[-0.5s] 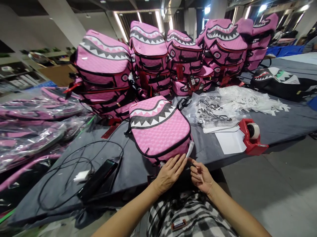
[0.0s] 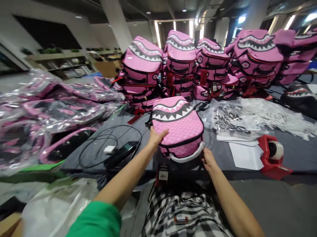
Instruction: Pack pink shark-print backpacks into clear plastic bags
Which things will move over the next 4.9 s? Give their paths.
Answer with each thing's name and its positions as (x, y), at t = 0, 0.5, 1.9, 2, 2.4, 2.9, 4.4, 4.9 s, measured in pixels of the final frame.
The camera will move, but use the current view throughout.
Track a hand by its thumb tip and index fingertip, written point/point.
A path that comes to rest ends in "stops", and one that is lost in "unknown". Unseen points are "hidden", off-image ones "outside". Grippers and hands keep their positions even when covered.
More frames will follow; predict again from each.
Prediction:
pink shark-print backpack: (177, 128) (162, 130) (173, 129) stops
white tissue wrapping sheet: (246, 155) (246, 155) (242, 157) (242, 155) (229, 162) (205, 182) (174, 162) (186, 165)
right hand: (200, 147)/(199, 149) (157, 133)/(155, 116) (241, 157)/(240, 158) (243, 154)/(242, 155) (230, 163)/(228, 165) (210, 170)/(215, 173) (179, 153)/(182, 154) (185, 147)/(190, 151)

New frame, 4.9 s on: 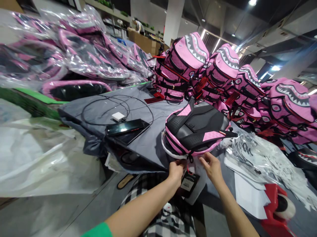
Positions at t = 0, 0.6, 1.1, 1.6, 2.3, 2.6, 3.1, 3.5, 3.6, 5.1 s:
white tissue wrapping sheet: (194, 178) (185, 173) (187, 172) (185, 174) (188, 175) (190, 178) (194, 183) (191, 183) (191, 184) (188, 180)
left hand: (188, 161)/(186, 162) (186, 160)/(184, 160) (189, 158)/(187, 158) (189, 161)/(188, 159) (191, 159)/(191, 158) (192, 164)/(191, 162) (193, 168)/(186, 166) (194, 169)/(187, 167) (194, 169)/(187, 167) (192, 165)/(190, 167)
right hand: (199, 157)/(201, 163) (189, 161)/(185, 162) (190, 164)/(189, 161) (188, 165)/(187, 163) (190, 158)/(190, 164) (194, 161)/(192, 161) (302, 234)/outside (301, 233)/outside outside (192, 168)/(188, 167)

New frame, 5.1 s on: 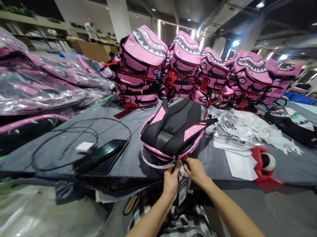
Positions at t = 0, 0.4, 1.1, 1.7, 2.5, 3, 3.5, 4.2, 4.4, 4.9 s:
pink shark-print backpack: (173, 130) (173, 130) (183, 136) (190, 141) (190, 150) (191, 147) (190, 140) (193, 135) (192, 136) (190, 143)
left hand: (181, 162)/(182, 164) (182, 161)/(181, 161) (146, 146)/(146, 151) (172, 94)/(164, 98) (189, 96)/(181, 102) (193, 113)/(190, 107) (217, 128)/(218, 127) (227, 128)/(230, 108) (235, 124)/(237, 123) (212, 146)/(213, 154)
right hand: (184, 164)/(181, 163) (177, 159)/(185, 167) unknown

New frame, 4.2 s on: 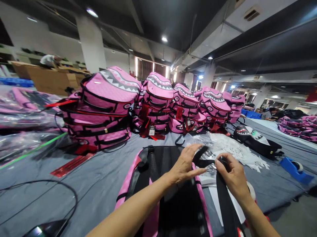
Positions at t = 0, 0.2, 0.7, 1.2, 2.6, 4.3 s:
pink shark-print backpack: (166, 194) (166, 196) (165, 200) (163, 189) (163, 212) (152, 193)
left hand: (204, 167)/(203, 145) (211, 162)/(212, 159) (192, 200)/(194, 208) (153, 142)/(148, 149) (166, 173)/(160, 164) (160, 189)/(161, 184)
right hand: (214, 158)/(216, 159) (213, 156)/(217, 157) (176, 149)/(179, 144) (172, 155)/(174, 147) (164, 160)/(167, 156) outside/(145, 232)

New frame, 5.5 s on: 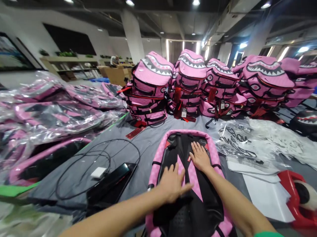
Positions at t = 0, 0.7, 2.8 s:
pink shark-print backpack: (187, 184) (182, 167) (182, 167)
clear plastic bag with black print: (240, 145) (243, 135) (220, 186)
left hand: (192, 177)/(184, 166) (189, 161)/(187, 148) (171, 173)/(165, 188)
right hand: (189, 150)/(190, 141) (231, 139)/(232, 144) (192, 158)/(193, 163)

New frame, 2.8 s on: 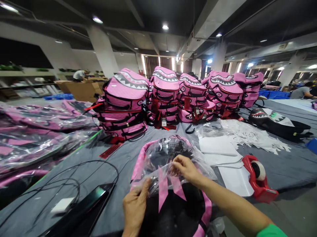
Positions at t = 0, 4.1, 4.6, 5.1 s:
pink shark-print backpack: (171, 194) (171, 194) (173, 192) (171, 171)
clear plastic bag with black print: (171, 165) (167, 179) (170, 189) (171, 178)
left hand: (152, 180)/(147, 197) (125, 193)/(129, 182) (132, 205)/(132, 202) (144, 205)/(144, 204)
right hand: (170, 162)/(172, 166) (214, 188)/(208, 178) (225, 176)/(223, 167) (210, 179)/(208, 183)

